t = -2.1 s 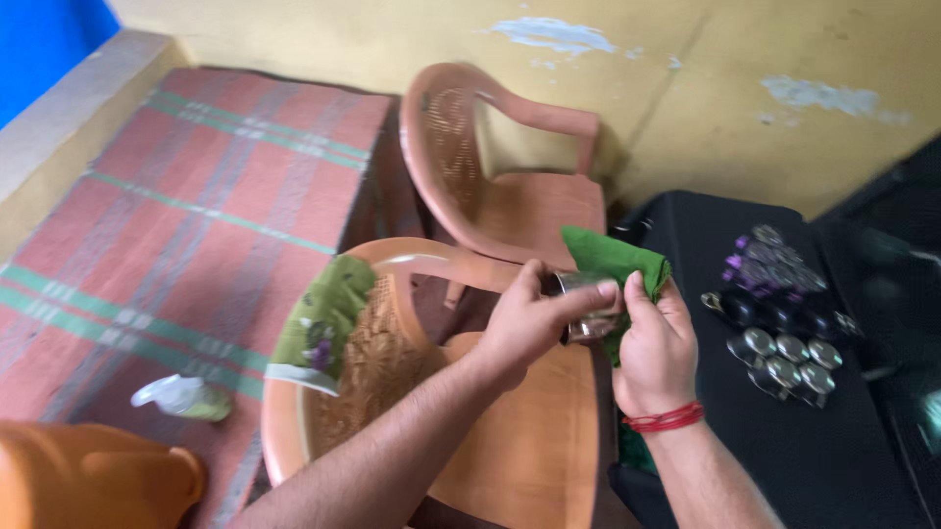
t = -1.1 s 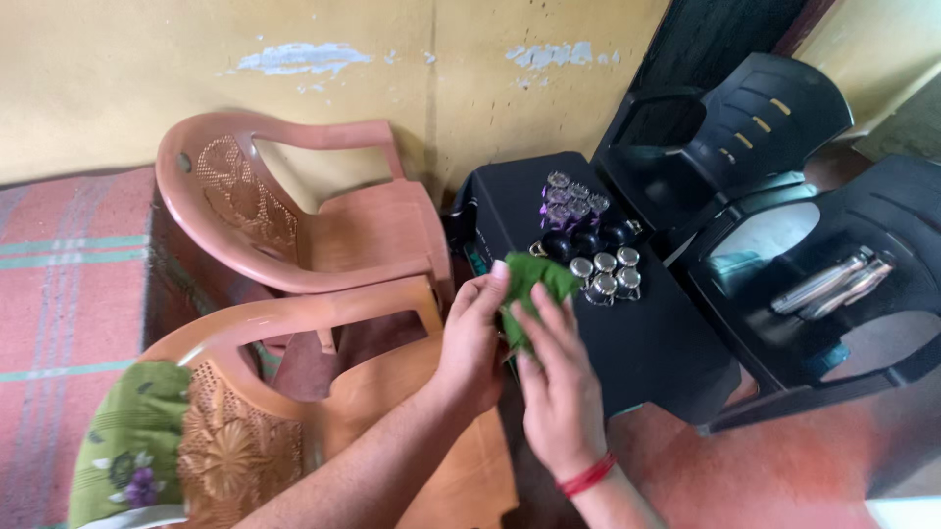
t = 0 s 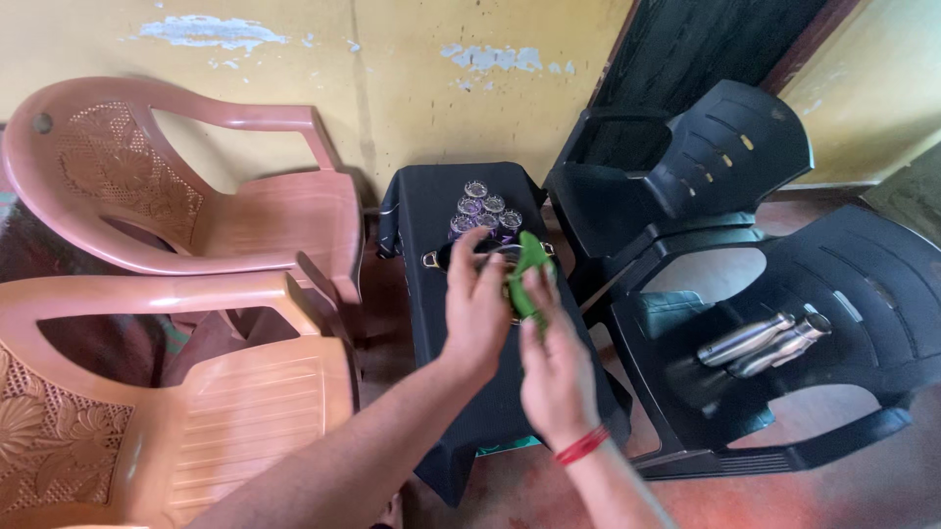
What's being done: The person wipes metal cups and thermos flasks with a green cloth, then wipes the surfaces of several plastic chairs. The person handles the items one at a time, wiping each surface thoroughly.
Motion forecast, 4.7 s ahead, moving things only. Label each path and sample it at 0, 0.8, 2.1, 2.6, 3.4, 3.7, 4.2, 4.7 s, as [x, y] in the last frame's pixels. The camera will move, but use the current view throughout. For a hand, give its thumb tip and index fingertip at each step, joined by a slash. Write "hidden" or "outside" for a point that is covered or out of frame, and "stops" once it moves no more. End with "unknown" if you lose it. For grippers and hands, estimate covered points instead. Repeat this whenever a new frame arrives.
green cloth: [529, 279] [589, 167] [608, 103] [590, 107] [592, 151] [573, 166] [590, 143] [576, 172]
small steel cup with handle: [509, 287] [548, 182] [568, 143] [562, 146] [568, 135] stops
left hand: [500, 258]/[492, 229] [562, 165]/[516, 150] [587, 118]/[562, 123] [577, 174]/[545, 94] [542, 135]/[521, 130] [555, 122]/[549, 137] [543, 111]/[545, 149] [567, 122]/[536, 112]
right hand: [528, 321]/[530, 272] [605, 172]/[588, 153] [623, 128]/[605, 107] [618, 129]/[600, 117] [573, 143]/[553, 154] [588, 137]/[550, 147] [575, 143]/[560, 145] [592, 124]/[563, 131]

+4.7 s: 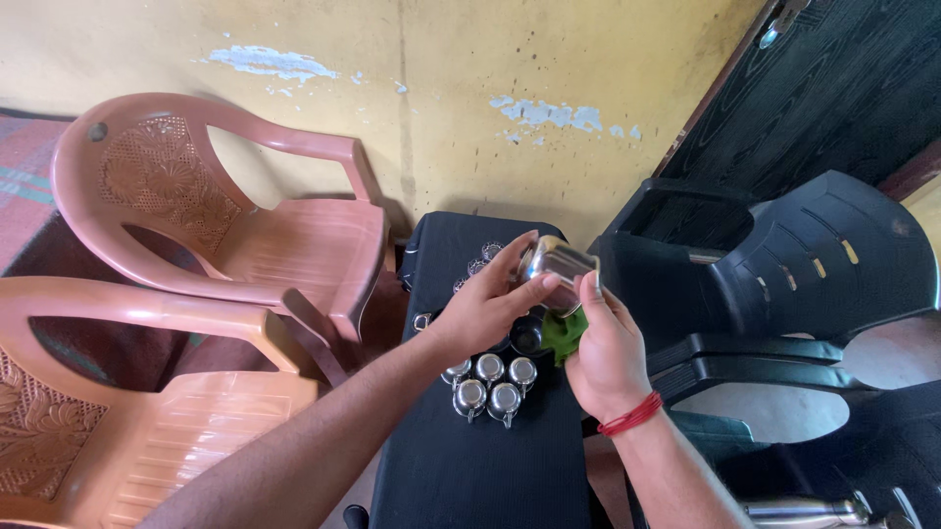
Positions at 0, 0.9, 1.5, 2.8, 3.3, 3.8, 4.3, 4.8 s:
green cloth: [562, 334] [577, 355] [614, 271] [555, 394] [531, 439] [497, 439] [487, 423] [488, 425]
small steel cup with handle: [560, 275] [558, 293] [542, 273] [515, 347] [513, 372] [504, 374] [498, 365] [495, 365]
left hand: [551, 277]/[534, 233] [549, 339]/[558, 248] [536, 312]/[540, 233] [510, 384]/[526, 325] [484, 387]/[489, 354] [475, 388]/[470, 367] [467, 387]/[472, 368] [461, 387]/[477, 368]
right hand: [595, 277]/[558, 272] [620, 278]/[575, 275] [625, 285]/[618, 250] [539, 370]/[549, 349] [520, 409]/[525, 406] [500, 412]/[506, 417] [491, 399]/[496, 405] [488, 399]/[493, 404]

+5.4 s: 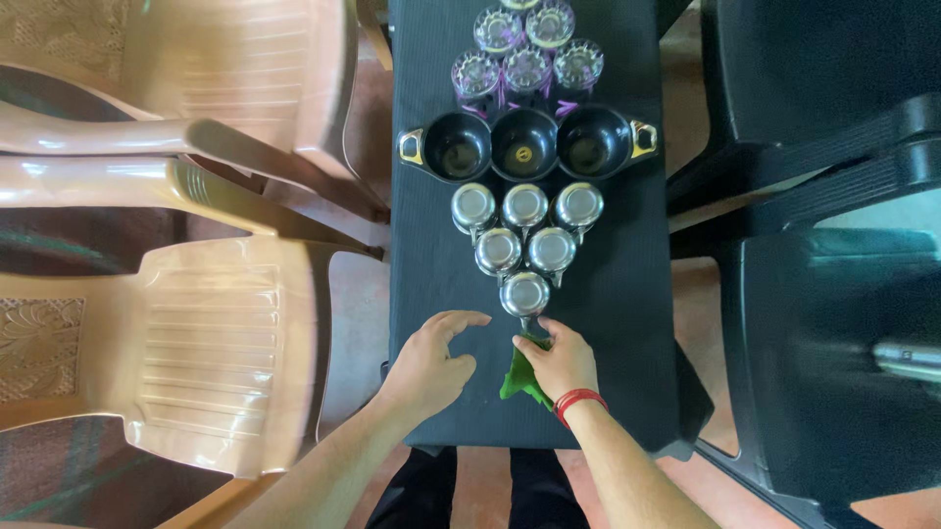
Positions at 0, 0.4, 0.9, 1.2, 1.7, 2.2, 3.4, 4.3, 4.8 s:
green cloth: [523, 375] [605, 406] [746, 423] outside outside outside outside hidden hidden
steel flask with narrow neck: [909, 359] [909, 359] [909, 359] [909, 359] [909, 359] [909, 359] [844, 302] [817, 301] [692, 344]
left hand: [459, 366]/[483, 321] [479, 385]/[488, 330] [507, 461]/[503, 391] [627, 520]/[626, 442] [935, 460]/[936, 392] outside outside unknown
right hand: [516, 337]/[540, 319] [602, 376]/[606, 362] [770, 396]/[755, 376] outside/[906, 481] outside outside outside unknown

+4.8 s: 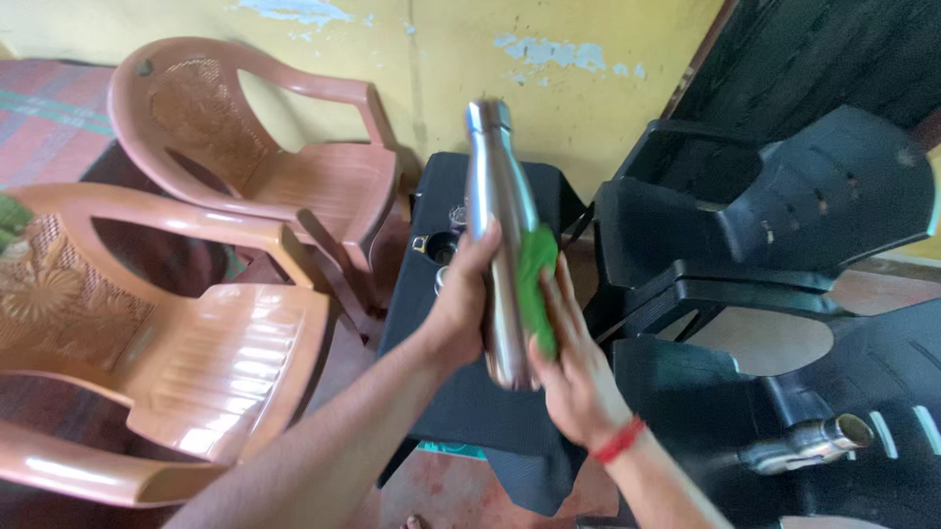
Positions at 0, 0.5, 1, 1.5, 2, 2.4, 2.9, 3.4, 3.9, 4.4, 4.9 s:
green cloth: [538, 282] [497, 275] [525, 185] [508, 296] [500, 184] [506, 299] [535, 187] [548, 287] [547, 304] [519, 258] [476, 303]
steel flask with narrow neck: [503, 247] [477, 223] [517, 264] [470, 219] [500, 262] [443, 215] [507, 231] [455, 222] [503, 231] [420, 272] [397, 214]
left hand: [491, 228]/[504, 226] [453, 203]/[518, 224] [474, 217]/[530, 235] [430, 179]/[490, 192] [467, 211]/[516, 230] [402, 185]/[459, 192] [462, 204]/[473, 199] [450, 208]/[474, 204] [512, 297]/[470, 212] [429, 334]/[423, 249] [421, 239]/[393, 205]
right hand: [534, 345]/[545, 274] [508, 339]/[494, 276] [522, 233]/[519, 171] [500, 364]/[497, 284] [483, 233]/[491, 168] [499, 352]/[498, 286] [488, 237]/[531, 146] [549, 297]/[539, 267] [546, 297]/[533, 287] [478, 283]/[505, 222] [465, 299]/[477, 270]

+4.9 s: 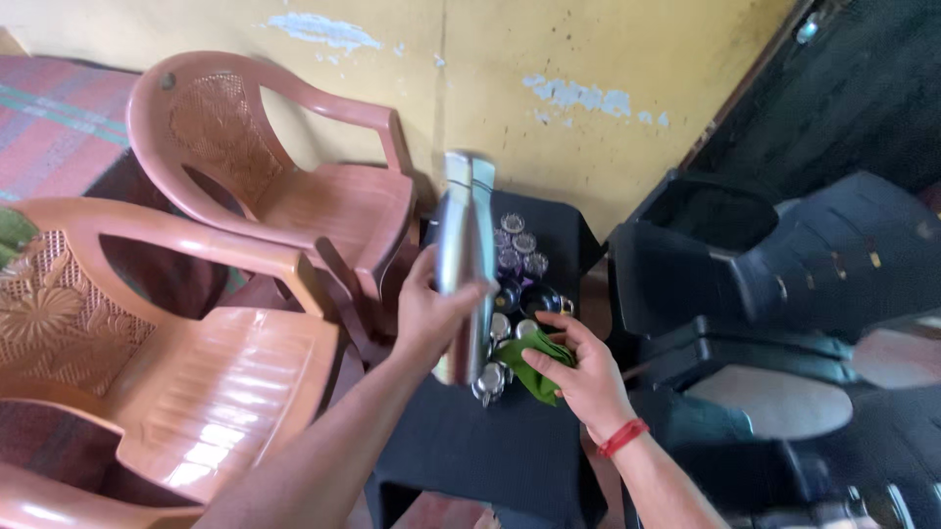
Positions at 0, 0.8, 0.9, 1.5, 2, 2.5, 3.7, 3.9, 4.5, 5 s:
green cloth: [535, 361] [552, 218] [545, 201] [553, 171] [545, 193] [544, 192] [574, 230] [589, 247] [627, 321] [807, 435]
steel flask with narrow neck: [465, 267] [513, 209] [509, 193] [527, 157] [523, 177] [521, 178] [513, 151] stops
left hand: [485, 293]/[446, 250] [505, 262]/[494, 203] [508, 247]/[493, 190] [460, 210]/[451, 200] [459, 205]/[451, 199] [460, 212]/[452, 206] [493, 212]/[483, 202] [506, 229]/[496, 216] [535, 296]/[529, 273] [649, 358]/[641, 331]
right hand: [526, 359]/[533, 324] [534, 204]/[541, 186] [527, 192]/[536, 172] [543, 157]/[554, 140] [536, 181]/[543, 166] [536, 179]/[545, 158] [562, 221]/[578, 194] [577, 240]/[594, 215] [631, 324]/[642, 317] [816, 426]/[828, 421]

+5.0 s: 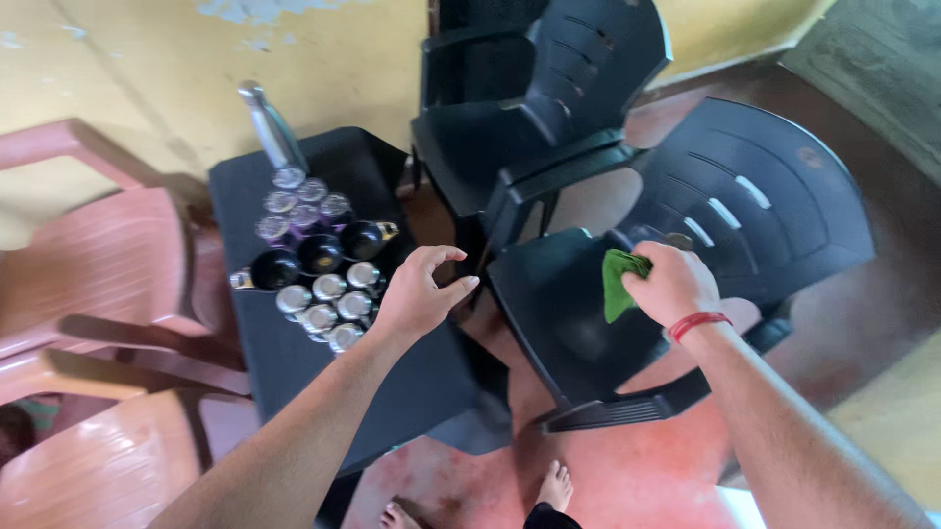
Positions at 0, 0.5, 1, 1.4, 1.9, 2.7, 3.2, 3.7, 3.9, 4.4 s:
green cloth: [620, 282] [656, 278] [642, 289] [659, 281] [642, 235] [531, 405] [426, 241] [434, 232] [418, 168] [482, 301]
steel bottle with wide cap: [675, 244] [675, 244] [664, 215] [693, 218] [741, 314] [485, 344] [502, 347] [465, 287] [518, 304] [366, 263]
left hand: [473, 282]/[460, 257] [546, 285]/[526, 268] [538, 298]/[513, 285] [543, 318]/[517, 301] [587, 329]/[514, 263] [404, 303]/[443, 283] [378, 280]/[449, 263] [361, 239]/[386, 223] [399, 238]/[446, 226] [271, 243]/[311, 204]
right hand: [624, 273]/[632, 263] [641, 246]/[668, 229] [621, 271]/[626, 241] [628, 273]/[621, 242] [602, 208]/[574, 156] [579, 436]/[542, 419] [481, 297]/[429, 267] [462, 279]/[419, 254] [449, 193]/[398, 161] [529, 326]/[476, 313]

